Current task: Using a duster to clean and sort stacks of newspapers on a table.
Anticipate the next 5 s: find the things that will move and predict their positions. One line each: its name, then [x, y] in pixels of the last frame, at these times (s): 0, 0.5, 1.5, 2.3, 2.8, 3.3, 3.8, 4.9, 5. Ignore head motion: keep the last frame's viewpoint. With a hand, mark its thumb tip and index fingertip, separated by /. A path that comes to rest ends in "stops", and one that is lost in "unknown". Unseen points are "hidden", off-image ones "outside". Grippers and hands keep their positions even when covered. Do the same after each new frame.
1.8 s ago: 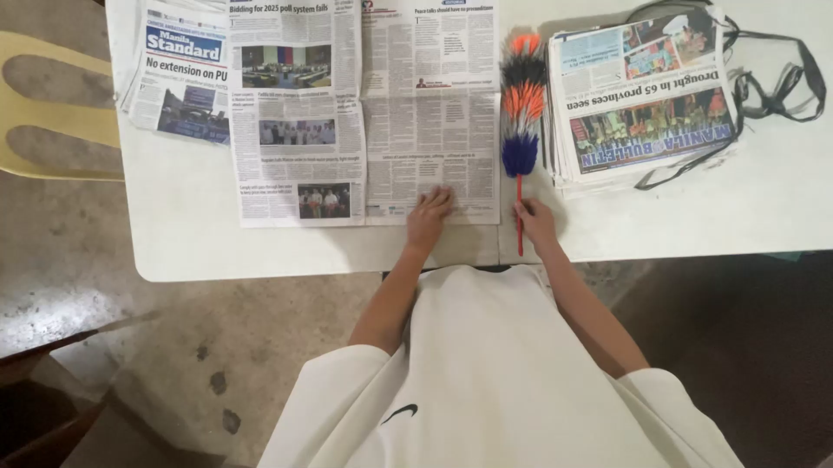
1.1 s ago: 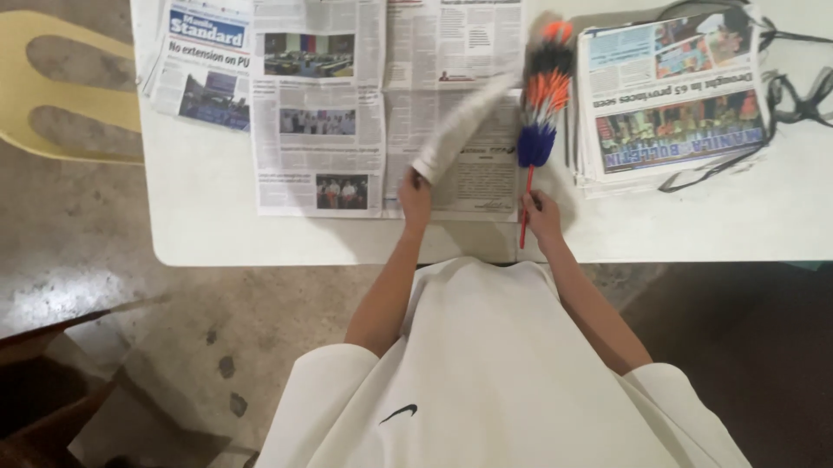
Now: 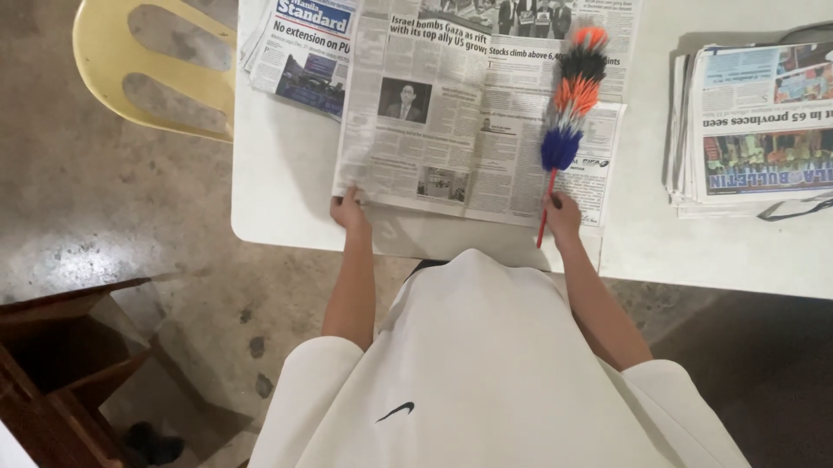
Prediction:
multicolored feather duster with red handle: [565, 135] [521, 110] [383, 67] [334, 193] [467, 98] [630, 82] [617, 138] stops
open broadsheet newspaper: [482, 99] [498, 94] stops
left hand: [355, 186]/[346, 188] [507, 184]/[501, 184] [399, 140]/[410, 154] [369, 249]/[380, 251] [498, 177]/[505, 172] [472, 206]/[471, 178] [448, 185]/[452, 170] [531, 216]/[535, 201] [536, 218]/[538, 201]
right hand: [545, 196]/[548, 198] [493, 180]/[497, 174] [560, 212]/[558, 215] [542, 213]/[541, 221] [497, 207]/[494, 206] [595, 175]/[584, 173] [591, 244]/[597, 232] [607, 245]/[607, 241] [608, 244]/[607, 241]

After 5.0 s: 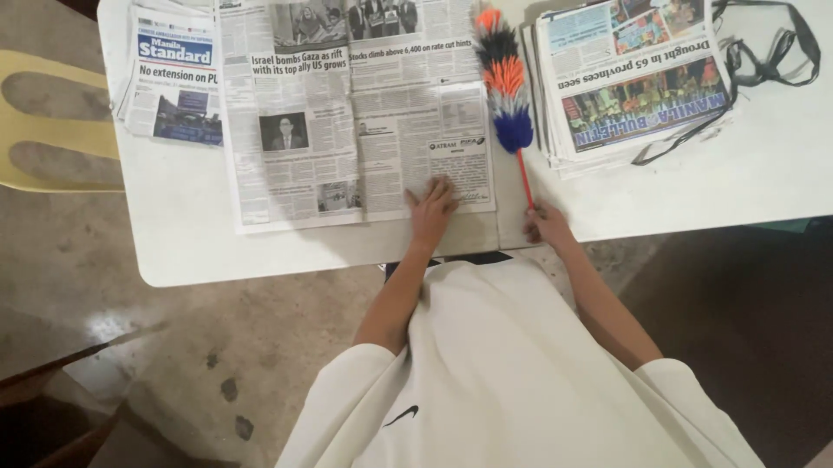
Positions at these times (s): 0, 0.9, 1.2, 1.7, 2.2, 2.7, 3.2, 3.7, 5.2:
multicolored feather duster with red handle: [512, 116] [519, 113] [534, 85] [448, 86] [408, 80] [330, 81] [376, 96] [272, 81] [389, 128]
open broadsheet newspaper: [355, 94] [362, 92] [358, 94] [360, 92] [346, 90] [375, 84] stops
left hand: [456, 202]/[454, 185] [441, 178]/[440, 173] [395, 162]/[390, 158] [289, 192]/[283, 187] [215, 206]/[172, 208] [354, 153]/[360, 152] [357, 166]/[358, 162] [290, 149]/[298, 152] [434, 184]/[435, 181]
right hand: [530, 211]/[530, 209] [536, 204]/[534, 201] [523, 184]/[518, 186] [464, 171]/[459, 176] [406, 167]/[401, 172] [350, 185]/[347, 181] [407, 182]/[400, 170] [438, 195]/[440, 174] [437, 193]/[438, 188]

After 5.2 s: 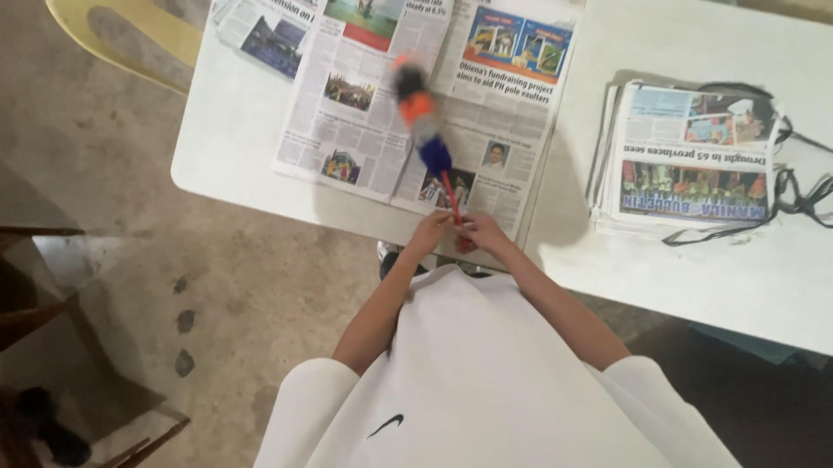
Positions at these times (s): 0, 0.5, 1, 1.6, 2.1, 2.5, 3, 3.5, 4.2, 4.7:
multicolored feather duster with red handle: [433, 149] [559, 110] [539, 162] [478, 134] [498, 130] [620, 110] [523, 143] [521, 115] [468, 107] [384, 137]
open broadsheet newspaper: [427, 94] [427, 94] [427, 94] [427, 94] [427, 94] [448, 84] [459, 103] [473, 113] [465, 124] [449, 99]
left hand: [453, 218]/[455, 215] [424, 215]/[430, 191] [448, 206]/[450, 189] [488, 213]/[492, 192] [475, 195]/[484, 189] [463, 167]/[463, 159] [386, 173]/[387, 164] [340, 181]/[331, 188] [324, 192]/[310, 189] [421, 185]/[429, 186]
right hand: [454, 228]/[455, 223] [537, 189]/[536, 190] [540, 246]/[540, 243] [522, 202]/[525, 201] [547, 196]/[550, 194] [573, 200]/[570, 202] [526, 223]/[524, 223] [502, 195]/[499, 198] [465, 188]/[462, 186] [430, 222]/[428, 214]

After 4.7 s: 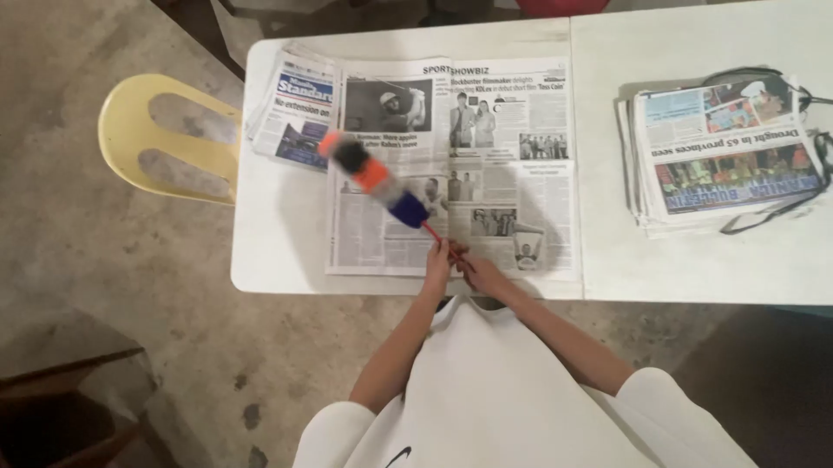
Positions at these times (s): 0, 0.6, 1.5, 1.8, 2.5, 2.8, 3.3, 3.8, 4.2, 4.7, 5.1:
multicolored feather duster with red handle: [404, 204] [362, 228] [475, 165] [597, 136] [545, 201] [552, 199] [598, 190] [604, 191] [600, 184] [524, 145] [519, 140]
left hand: [447, 238]/[454, 238] [381, 274]/[387, 277] [486, 222]/[490, 223] [449, 252]/[446, 236] [451, 254]/[455, 242] [486, 263]/[492, 255] [525, 272]/[527, 259] [524, 264]/[526, 258] [508, 246]/[508, 242] [503, 231]/[504, 227] [497, 219]/[494, 219]
right hand: [463, 272]/[460, 265] [525, 243]/[520, 218] [505, 246]/[497, 248] [566, 203]/[560, 207] [557, 289]/[559, 282] [562, 285]/[560, 277] [599, 282]/[597, 274] [600, 284]/[601, 277] [600, 269]/[591, 267] [512, 214]/[518, 219] [504, 218]/[510, 220]

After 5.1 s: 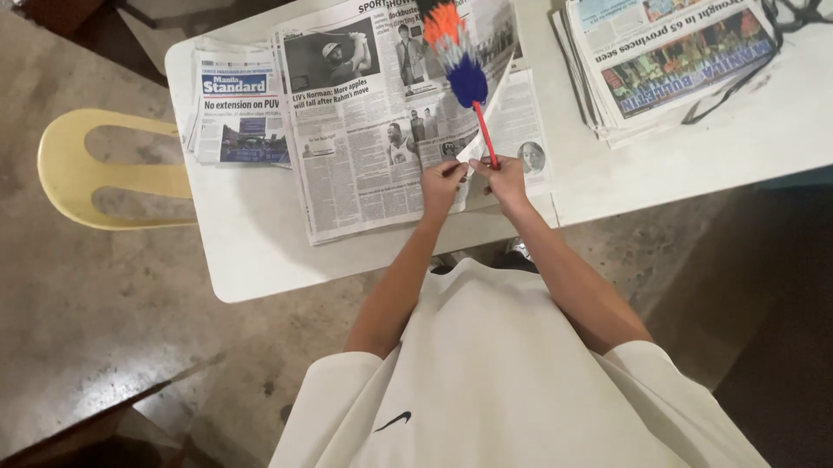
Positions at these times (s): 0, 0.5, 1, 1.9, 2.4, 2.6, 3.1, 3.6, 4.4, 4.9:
multicolored feather duster with red handle: [466, 78] [489, 81] [513, 70] [510, 92] [402, 134] [424, 144] [393, 155] [383, 214] [430, 134] [462, 144]
open broadsheet newspaper: [406, 109] [403, 114] [411, 114] [407, 121] [386, 123] stops
left hand: [466, 166]/[463, 167] [455, 163]/[448, 168] [447, 158]/[442, 162] [330, 235]/[317, 232] [427, 201]/[423, 197] [399, 207]/[400, 196] [364, 209]/[364, 206] [356, 264]/[364, 271] [421, 216]/[416, 208] [427, 221]/[419, 206]
right hand: [471, 163]/[478, 164] [492, 161]/[493, 167] [493, 158]/[496, 160] [505, 181]/[501, 167] [470, 210]/[468, 194] [511, 211]/[500, 184] [509, 208]/[505, 182] [511, 205]/[514, 181] [462, 211]/[463, 210] [502, 216]/[502, 213]

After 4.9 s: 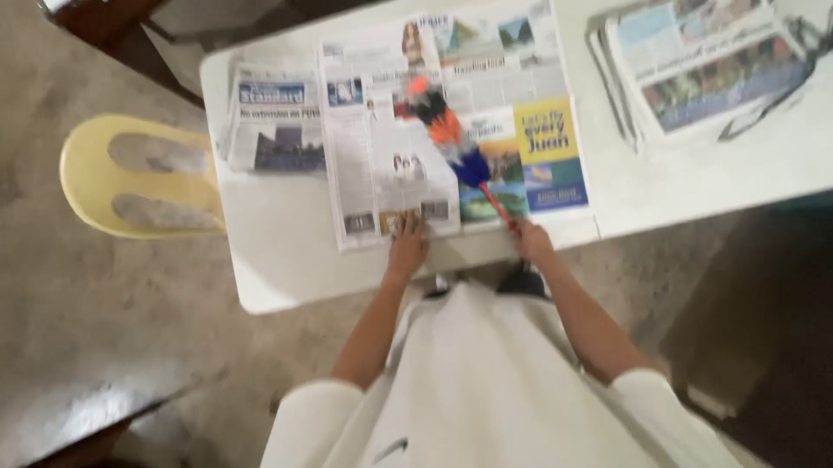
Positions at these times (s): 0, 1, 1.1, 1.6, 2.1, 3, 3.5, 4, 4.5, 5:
multicolored feather duster with red handle: [467, 161] [532, 157] [554, 133] [592, 115] [601, 105] [483, 112] [496, 131] [351, 117] [328, 188] [361, 179]
open broadsheet newspaper: [445, 122] [445, 122] [445, 122] [438, 122] [444, 117] [431, 105] stops
left hand: [431, 236]/[423, 220] [500, 213]/[498, 210] [512, 208]/[511, 205] [530, 204]/[534, 194] [424, 179]/[421, 181] [386, 183]/[393, 181] [443, 186]/[443, 183] [368, 175]/[383, 177] [363, 237]/[376, 243] [412, 219]/[420, 221]
right hand: [505, 233]/[505, 230] [598, 217]/[599, 204] [605, 207]/[606, 199] [623, 203]/[625, 205] [624, 195]/[616, 199] [478, 198]/[476, 198] [515, 215]/[519, 205] [521, 215]/[521, 208] [519, 206]/[518, 200] [489, 204]/[484, 194]

